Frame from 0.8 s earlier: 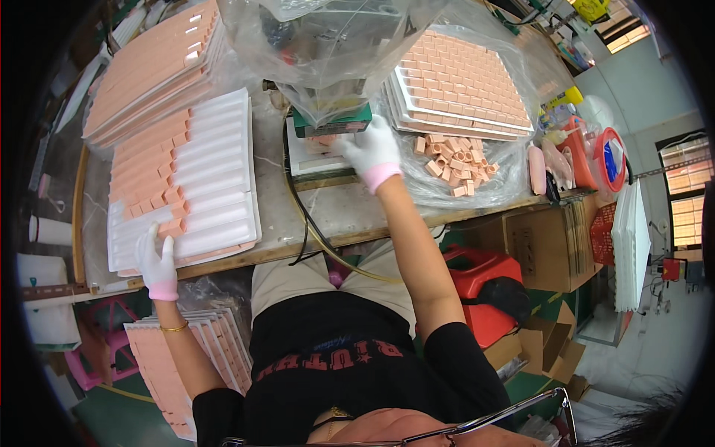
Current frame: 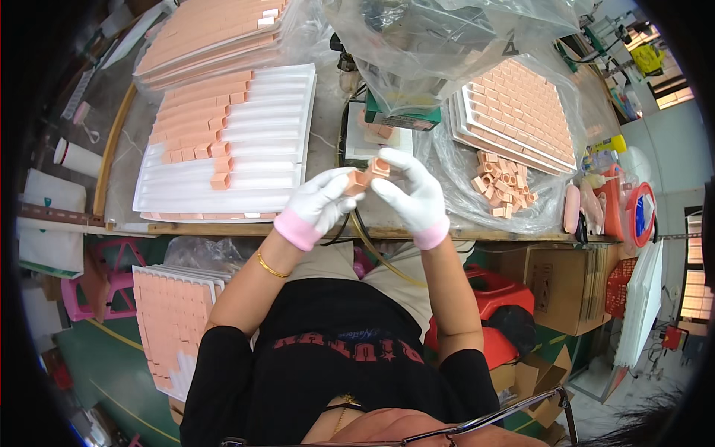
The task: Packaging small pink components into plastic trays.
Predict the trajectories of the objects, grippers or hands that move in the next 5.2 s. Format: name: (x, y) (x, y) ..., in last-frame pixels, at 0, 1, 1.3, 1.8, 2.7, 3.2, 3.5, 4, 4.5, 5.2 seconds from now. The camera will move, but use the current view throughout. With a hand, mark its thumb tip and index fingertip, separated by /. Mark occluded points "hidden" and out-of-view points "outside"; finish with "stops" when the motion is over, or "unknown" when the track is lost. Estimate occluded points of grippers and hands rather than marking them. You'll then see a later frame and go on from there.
small pink square tube: (355, 182) (361, 127) (362, 110) (362, 110) (364, 109) (372, 135) (376, 154) (247, 257) (194, 351) (191, 366)
small pink square tube: (379, 169) (391, 132) (391, 132) (391, 132) (386, 129) (390, 140) (399, 162) (361, 185) (280, 192) (240, 316)
small pink square tube: (220, 181) (224, 168) (322, 170) (381, 172) (354, 105) (360, 122) (359, 148) (234, 267) (184, 352) (184, 363)
small pink square tube: hidden hidden (473, 178) (394, 171) (398, 132) (408, 146) (416, 168) (373, 179) (288, 184) (247, 303)
left hand: (337, 177)/(355, 170) (222, 179)/(211, 175) (307, 163)/(311, 154) (373, 158)/(388, 164) (355, 121)/(351, 99) (371, 141)/(356, 113) (380, 161)/(380, 147) (262, 259)/(254, 242) (197, 352)/(180, 348) (217, 303)/(247, 295)
right hand: (380, 185)/(385, 156) (454, 165)/(461, 160) (463, 183)/(471, 176) (389, 186)/(397, 161) (395, 140)/(399, 129) (394, 153)/(399, 135) (402, 172)/(398, 157) (362, 192)/(358, 185) (280, 202)/(274, 184) (252, 319)/(226, 300)

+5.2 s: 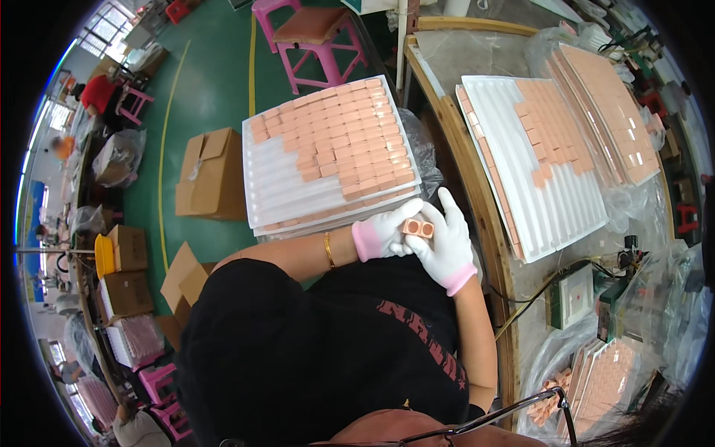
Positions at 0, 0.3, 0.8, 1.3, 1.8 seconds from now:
small pink square tube: (412, 227) (361, 205) (326, 190) hidden hidden
small pink square tube: (427, 230) (371, 199) (334, 186) hidden hidden
left hand: (414, 197)/(432, 228) (365, 186)/(372, 195) (337, 193)/(328, 179) (341, 193)/(334, 168) (483, 148)/(486, 121)
right hand: (410, 239)/(422, 206) (406, 226)/(423, 189) (437, 217)/(455, 192) (448, 220)/(467, 198) (496, 276)/(517, 262)

